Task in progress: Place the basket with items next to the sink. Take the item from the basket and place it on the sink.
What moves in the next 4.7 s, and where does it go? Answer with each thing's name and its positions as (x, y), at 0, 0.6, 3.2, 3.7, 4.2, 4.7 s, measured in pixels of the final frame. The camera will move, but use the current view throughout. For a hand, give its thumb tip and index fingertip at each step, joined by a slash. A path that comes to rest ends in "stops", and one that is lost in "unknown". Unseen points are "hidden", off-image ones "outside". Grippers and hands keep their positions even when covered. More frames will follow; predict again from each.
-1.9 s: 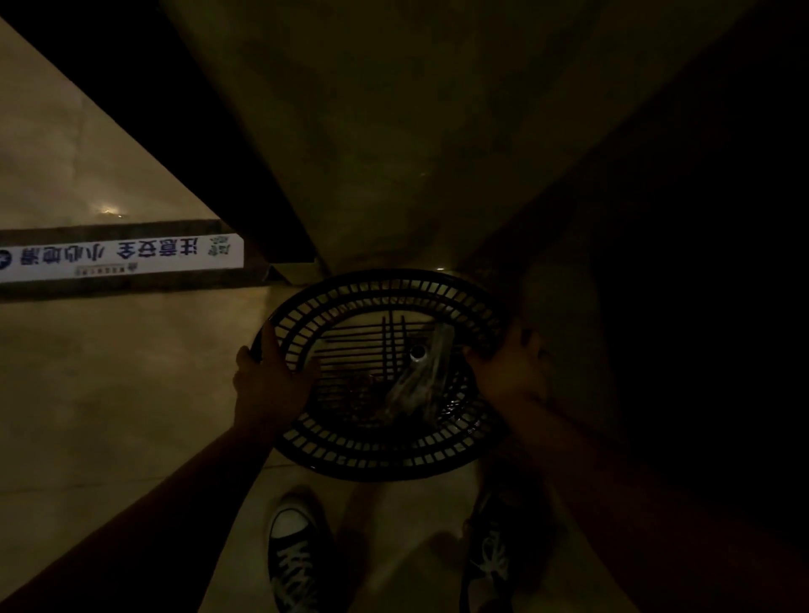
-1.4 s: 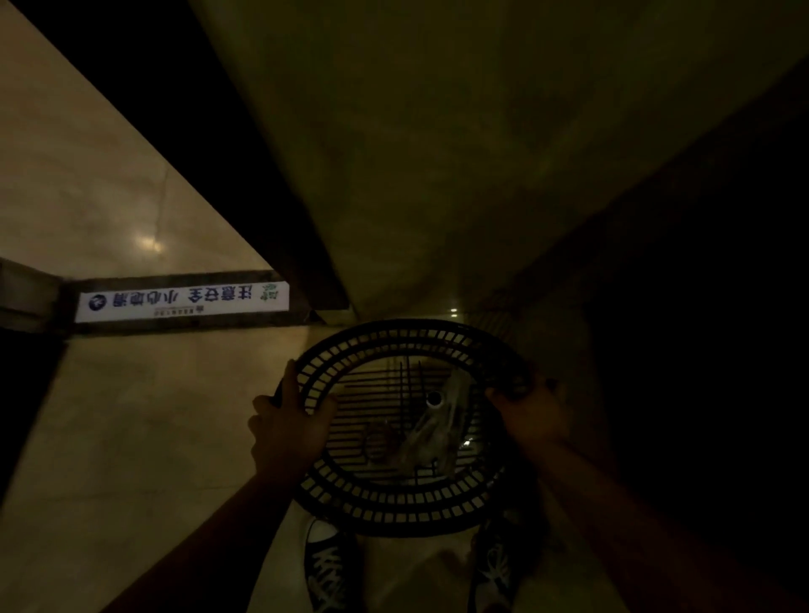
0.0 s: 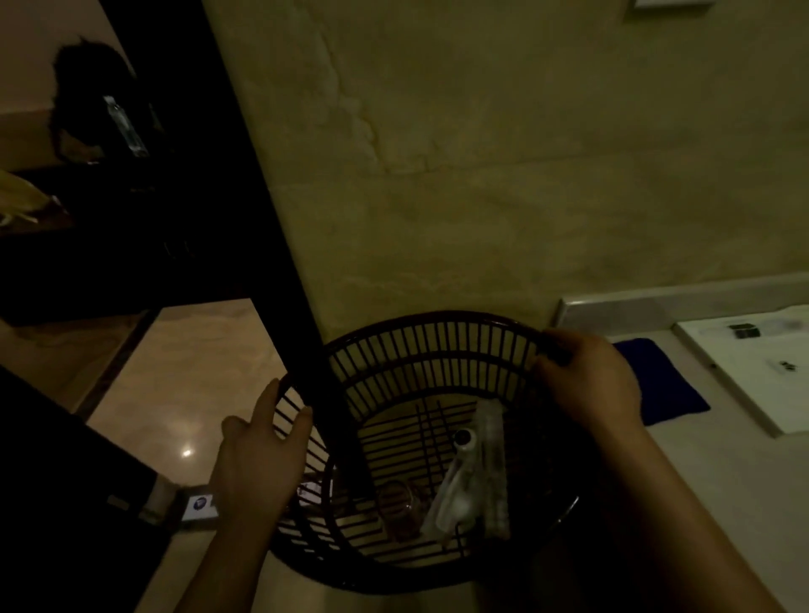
dark slatted plastic basket: (423, 452) (629, 371) (691, 339) (670, 319) (670, 314) (684, 317)
purple translucent cup: (399, 508) (399, 508) (641, 382) outside outside outside
left hand: (306, 403)/(277, 375) (477, 288)/(441, 260) (662, 290)/(678, 222) (688, 278)/(705, 209) (684, 281)/(693, 218) (674, 284)/(675, 226)
right hand: (533, 352)/(537, 330) (778, 229)/(798, 215) (681, 369)/(635, 342) outside outside outside

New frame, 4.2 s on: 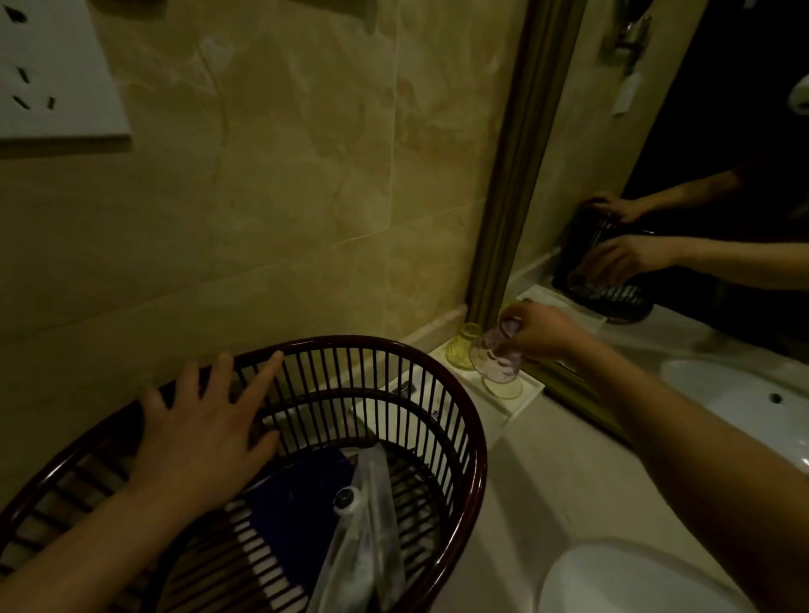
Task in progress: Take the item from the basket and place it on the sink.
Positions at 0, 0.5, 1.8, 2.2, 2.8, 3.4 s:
dark slatted plastic basket: (253, 499) (274, 491) (250, 508) (251, 521) (260, 529) (251, 529)
purple translucent cup: (498, 354) (502, 373) (491, 374) stops
small round soap with black label: (345, 501) (345, 501) (345, 501) (345, 501) (349, 435) (355, 334)
left hand: (281, 425)/(270, 351) (274, 431)/(264, 356) (277, 435)/(270, 352) (280, 430)/(271, 347) (276, 426)/(265, 344) (268, 435)/(259, 349)
right hand: (493, 352)/(499, 323) (493, 362)/(501, 348) (463, 324)/(473, 308) (316, 442)/(322, 436) (342, 497)/(336, 491) (347, 345)/(336, 323)

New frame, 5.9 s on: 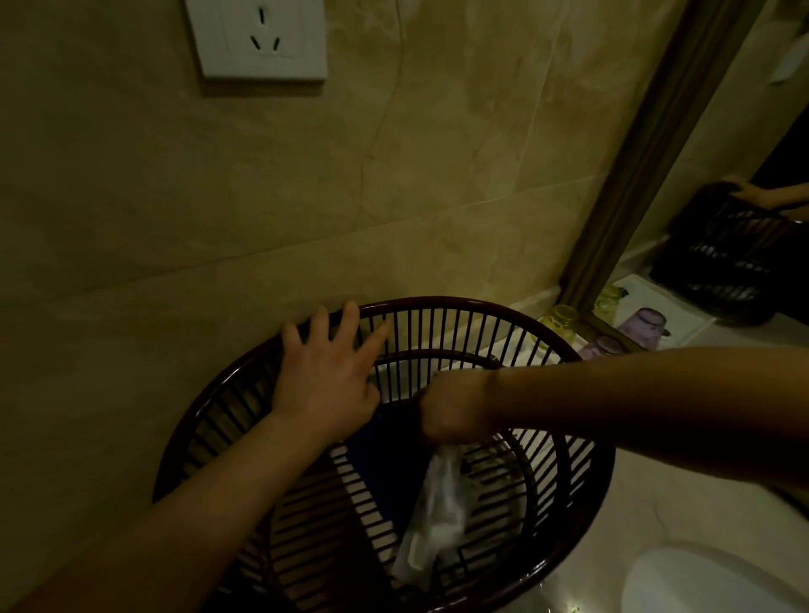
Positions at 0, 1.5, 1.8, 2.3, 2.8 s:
dark slatted plastic basket: (382, 465) (370, 445) (373, 455) (378, 467) (384, 463)
long wrapped comb packet: (451, 470) (516, 359) (516, 359) hidden hidden
long wrapped toothbrush packet: (421, 528) (421, 528) (421, 528) (421, 528) (406, 501)
right hand: (443, 435)/(435, 432) (523, 315)/(522, 317) (483, 304)/(473, 299) unknown

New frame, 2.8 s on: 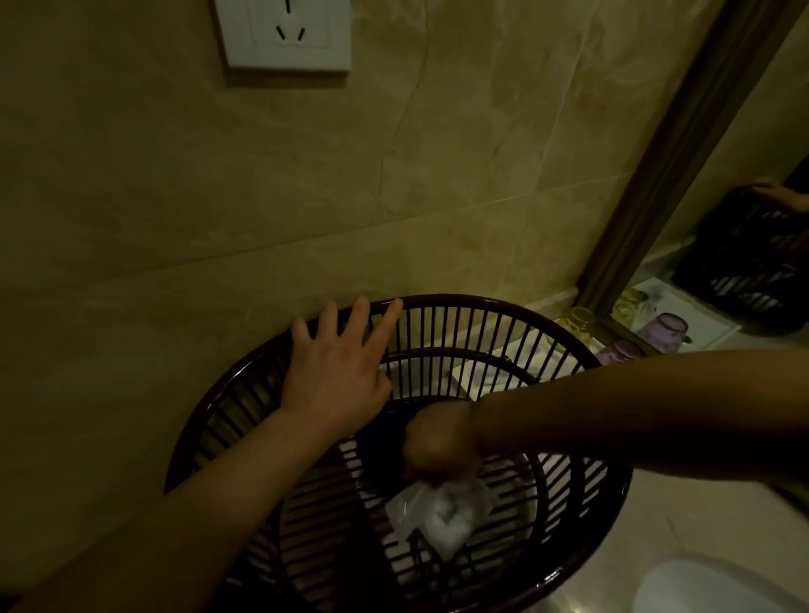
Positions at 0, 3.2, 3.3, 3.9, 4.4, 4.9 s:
dark slatted plastic basket: (394, 461) (386, 467) (389, 471) (370, 453) (369, 440) (367, 440)
small white sachet with black label: (454, 516) (445, 490) (431, 458) (595, 294) hidden hidden
left hand: (389, 368)/(391, 295) (377, 376)/(388, 296) (380, 377)/(390, 295) (372, 380)/(390, 300) (365, 386)/(386, 303) (366, 388)/(385, 305)
right hand: (425, 474)/(418, 469) (417, 485)/(400, 467) (407, 457)/(390, 436) (612, 263)/(619, 257) (566, 390)/(566, 391) (581, 362)/(579, 370)

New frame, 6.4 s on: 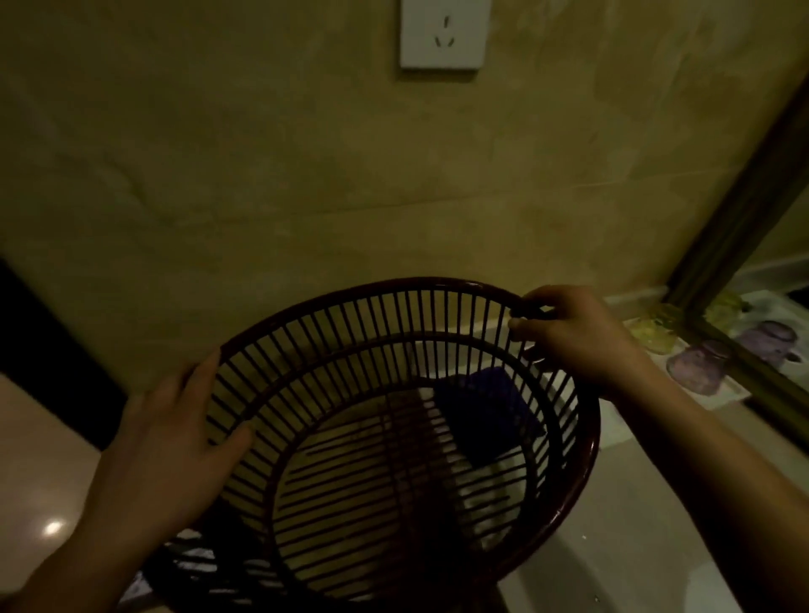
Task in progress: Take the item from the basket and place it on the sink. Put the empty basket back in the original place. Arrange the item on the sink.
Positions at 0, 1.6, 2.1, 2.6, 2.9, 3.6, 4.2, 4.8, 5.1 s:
dark slatted plastic basket: (379, 455) outside (293, 612) outside (300, 603) (300, 603) hidden hidden hidden
left hand: (251, 421)/(221, 344) outside/(227, 578) (260, 607)/(244, 578) (268, 607)/(249, 577) (271, 595)/(257, 552) (259, 549)/(262, 488) (404, 479)/(410, 417) (536, 429)/(540, 389) (549, 421)/(558, 386)
right hand: (507, 319)/(508, 315) (363, 564)/(374, 557) unknown

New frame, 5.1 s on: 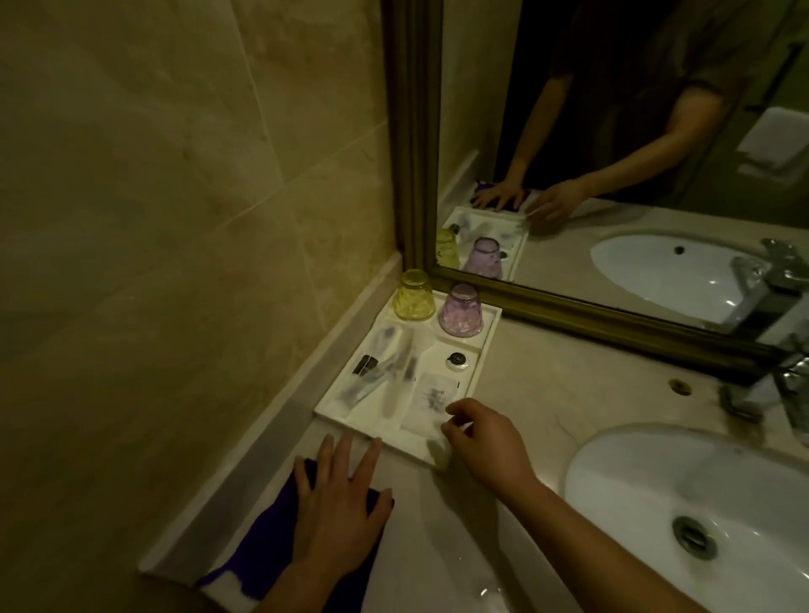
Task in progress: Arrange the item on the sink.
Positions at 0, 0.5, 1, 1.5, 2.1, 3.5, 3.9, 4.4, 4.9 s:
long wrapped comb packet: (401, 372) (401, 372) (401, 372) (401, 372) (401, 372) (401, 372) (401, 372) (408, 388) (411, 383)
left hand: (389, 487)/(373, 435) (388, 504)/(376, 455) (387, 504)/(378, 454) (387, 499)/(377, 446) (387, 494)/(375, 441) (388, 503)/(380, 450) (388, 500)/(380, 449) (388, 507)/(382, 452) (388, 509)/(381, 454)
right hand: (445, 422)/(444, 407) (417, 407)/(426, 397) (430, 388)/(429, 371) (459, 392)/(446, 375) (447, 406)/(449, 380) (420, 409)/(413, 395) (414, 373)/(416, 363) (401, 360)/(414, 356) (418, 378)/(422, 371)

